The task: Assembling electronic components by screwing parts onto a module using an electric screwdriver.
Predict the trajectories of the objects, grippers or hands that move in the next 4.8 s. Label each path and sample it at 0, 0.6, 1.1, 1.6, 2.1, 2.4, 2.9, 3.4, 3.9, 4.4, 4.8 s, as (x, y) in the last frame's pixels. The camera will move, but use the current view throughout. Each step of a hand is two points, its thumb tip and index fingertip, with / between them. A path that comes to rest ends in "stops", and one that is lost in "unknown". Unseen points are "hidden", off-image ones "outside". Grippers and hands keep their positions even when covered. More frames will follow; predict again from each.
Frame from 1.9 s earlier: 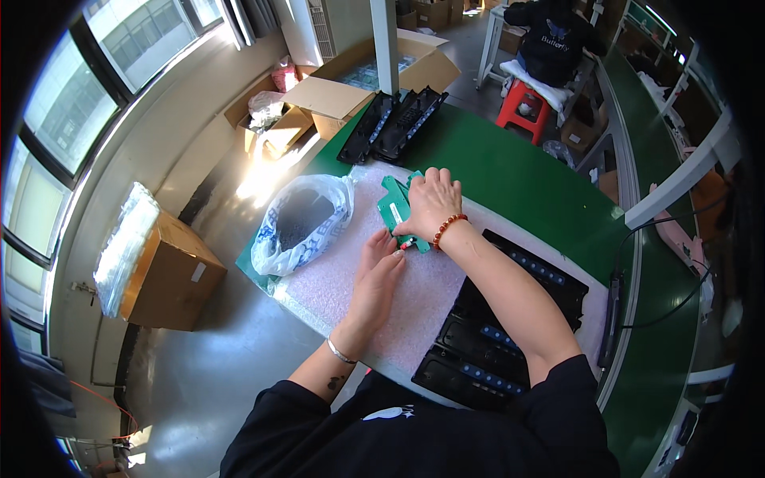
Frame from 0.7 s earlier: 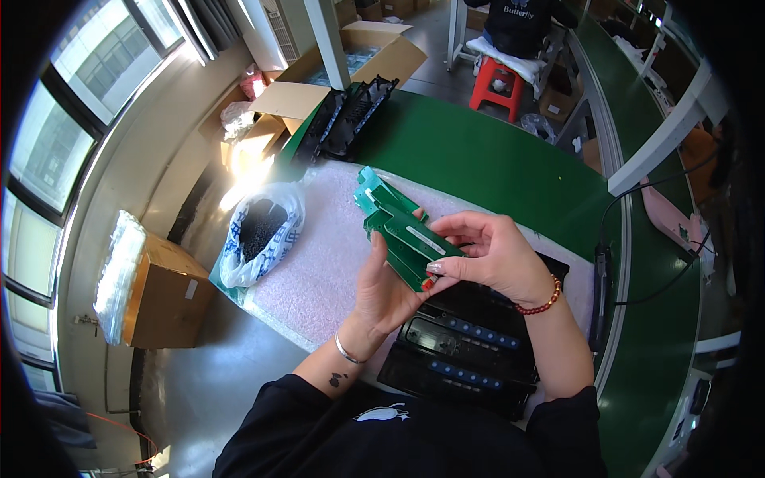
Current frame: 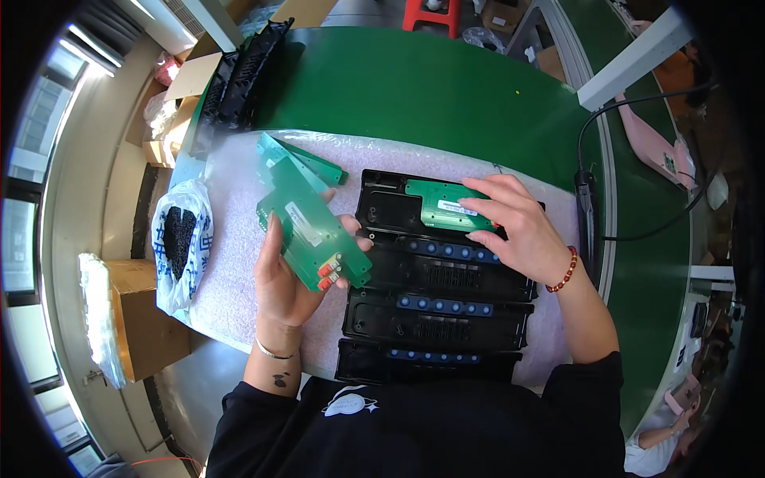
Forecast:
green circuit board: (306, 227) (298, 237) (301, 239) (328, 230) (412, 227) (465, 268) (448, 261) stops
green circuit board: (304, 234) (297, 239) (299, 242) (325, 235) (359, 249) (297, 242) (290, 250) (290, 252) (346, 275) (454, 304) (438, 313)
green circuit board: (301, 239) (300, 236) (303, 238) (326, 235) (332, 254) (288, 258) (287, 258) (290, 256) (341, 282) (290, 276) (301, 291)
left hand: (268, 211)/(332, 193) (280, 240)/(318, 194) (281, 239)/(318, 194) (334, 251)/(345, 192) (365, 286)/(381, 226) (284, 270)/(315, 208) (274, 277)/(303, 212) (274, 277)/(300, 213) (348, 314)/(369, 224) (291, 294)/(319, 233) (295, 304)/(324, 252)
right hand: (480, 237)/(471, 205) (499, 231)/(496, 214) (501, 229)/(500, 215) (467, 256)/(471, 224) (459, 293)/(465, 242) (503, 295)/(502, 262) (494, 290)/(492, 268) (496, 284)/(496, 270) (458, 312)/(466, 282) (484, 335)/(484, 305) (473, 340)/(469, 318)

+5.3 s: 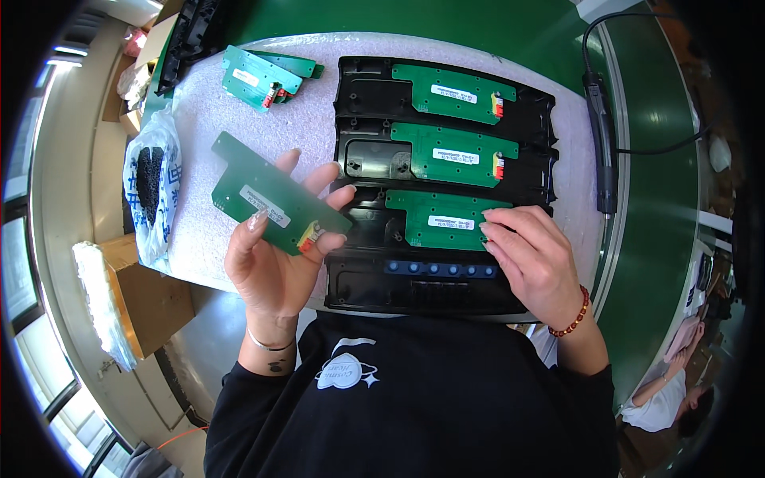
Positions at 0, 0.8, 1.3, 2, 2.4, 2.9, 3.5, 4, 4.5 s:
green circuit board: (271, 201) (428, 252) (436, 281) (433, 283) (439, 288) stops
black electric screwdriver: (601, 143) (601, 143) (601, 143) (601, 143) (601, 143) (598, 141) (626, 147) (719, 305) (711, 279)
handful of small black screws: hidden hidden hidden hidden hidden hidden hidden (361, 196) (429, 197)
left hand: (253, 216)/(294, 157) (386, 275)/(376, 173) (362, 284)/(357, 259) (372, 297)/(368, 276) (143, 164)/(141, 167) (130, 159)/(134, 166) (130, 176)/(133, 156) (347, 151)/(376, 158) (445, 143)/(468, 161)
right hand: (498, 245)/(497, 229) (465, 297)/(479, 255) (475, 309)/(471, 285) (491, 296)/(490, 283) (595, 193)/(598, 170) (611, 143)/(623, 120) (634, 151)/(629, 119) unknown

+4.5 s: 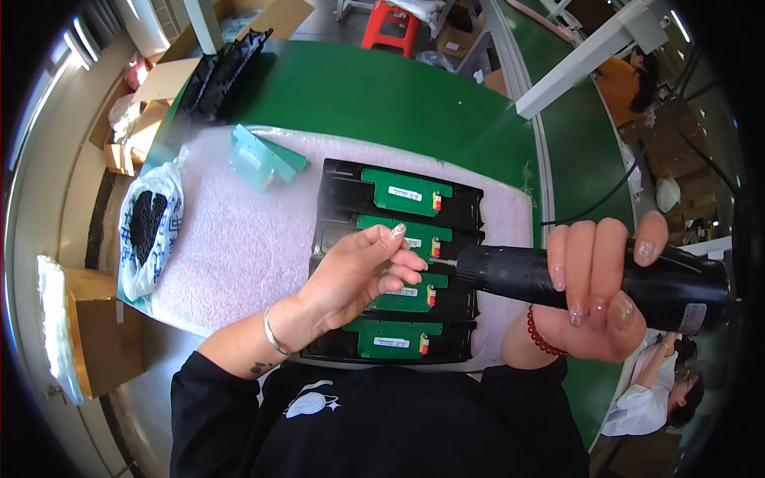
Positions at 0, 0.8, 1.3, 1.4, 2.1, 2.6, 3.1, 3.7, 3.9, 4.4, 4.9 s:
black electric screwdriver: (586, 282) (500, 241) (460, 122) (457, 119) (454, 137) (444, 185) (407, 100) (428, 113) (443, 159) (450, 106) (442, 99)
handful of small black screws: (382, 270) (385, 255) (392, 268) (390, 266) hidden hidden (378, 245) (379, 247) (380, 247) (380, 249) hidden
left hand: (394, 233)/(409, 245) (386, 215)/(401, 229) (403, 235)/(425, 237) (403, 237)/(423, 238) (374, 212)/(386, 210) (354, 205)/(376, 209) (377, 214)/(404, 212) (357, 195)/(368, 194) (352, 196)/(365, 196) (380, 217)/(406, 221) (389, 228)/(402, 227)
right hand: (610, 310)/(639, 245) (558, 307)/(590, 249) (437, 113)/(443, 92) (432, 113)/(439, 93) (466, 129)/(469, 97) (502, 223)/(525, 159) (380, 100)/(380, 82) (441, 101)/(435, 68) (522, 168)/(530, 107) (434, 102)/(438, 77) (418, 96)/(418, 84)

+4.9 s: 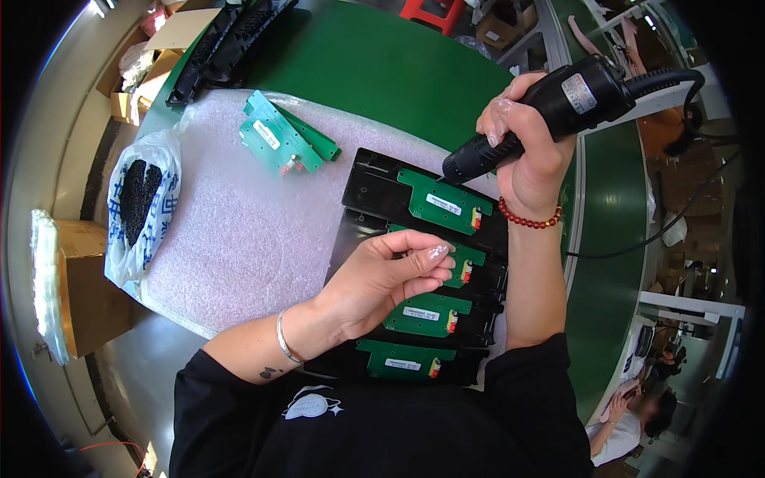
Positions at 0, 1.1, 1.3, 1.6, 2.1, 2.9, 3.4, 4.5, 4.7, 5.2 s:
black electric screwdriver: (538, 119) (589, 160) (573, 151) (567, 145) (608, 305) (577, 170) (569, 162) (619, 299) (612, 196) (598, 185)
handful of small black screws: hidden (436, 278) (430, 286) hidden hidden (434, 294) hidden (451, 293) (444, 297) hidden
left hand: (432, 249)/(446, 249) (441, 241)/(465, 247) (439, 253)/(461, 258) (437, 249)/(453, 255) (430, 240)/(442, 244) (442, 266)/(464, 271) (444, 262)/(457, 262) (466, 258)/(487, 266) (457, 270)/(475, 269) (454, 276)/(467, 274)
right hand: (509, 105)/(510, 90) (572, 150)/(578, 121) (556, 134)/(556, 116) (544, 131)/(546, 119) (644, 362)/(682, 311) (561, 156)/(563, 133) (544, 150)/(547, 131) (634, 326)/(659, 293) (603, 182)/(608, 159) (583, 168)/(587, 151)

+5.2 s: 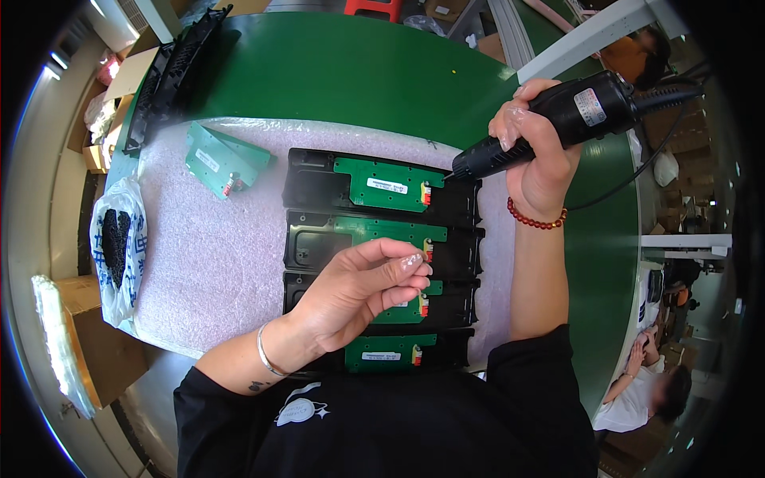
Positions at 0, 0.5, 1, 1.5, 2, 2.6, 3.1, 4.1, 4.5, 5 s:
black electric screwdriver: (545, 125) (535, 123) (568, 295) (554, 301) (527, 154) (518, 155) (552, 308) (436, 111) (628, 276) (557, 169)
handful of small black screws: hidden hidden hidden hidden (389, 283) hidden hidden hidden hidden (376, 274)
right hand: (521, 111)/(523, 92) (509, 115)/(510, 98) (603, 370)/(660, 307) (580, 405)/(651, 327) (500, 148)/(505, 114) (480, 157)/(494, 122) (572, 408)/(638, 344) (393, 149)/(412, 105) (539, 288)/(571, 253) (489, 170)/(512, 102)

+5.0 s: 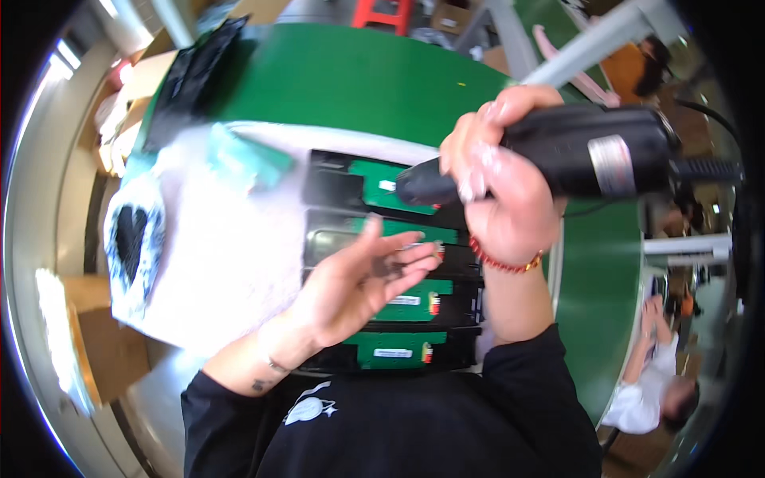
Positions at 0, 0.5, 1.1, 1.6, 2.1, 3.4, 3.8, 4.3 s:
black electric screwdriver: (540, 158) (446, 113) (474, 155) (492, 284) (425, 160) (500, 210) (471, 163) (528, 252)
handful of small black screws: (386, 269) hidden hidden hidden (364, 309) (375, 294) (373, 309) hidden
left hand: (377, 224)/(412, 230) (381, 256)/(398, 249) (352, 238)/(366, 234) (353, 245)/(378, 253) (368, 277)/(393, 280) (371, 253)/(407, 258) (379, 280)/(399, 280) (370, 263)/(384, 260)
right hand: (485, 162)/(501, 106) (390, 130)/(392, 101) (456, 175)/(465, 116) (496, 347)/(556, 273) (372, 178)/(375, 141) (472, 221)/(486, 170) (423, 174)/(429, 142) (518, 268)/(550, 206)

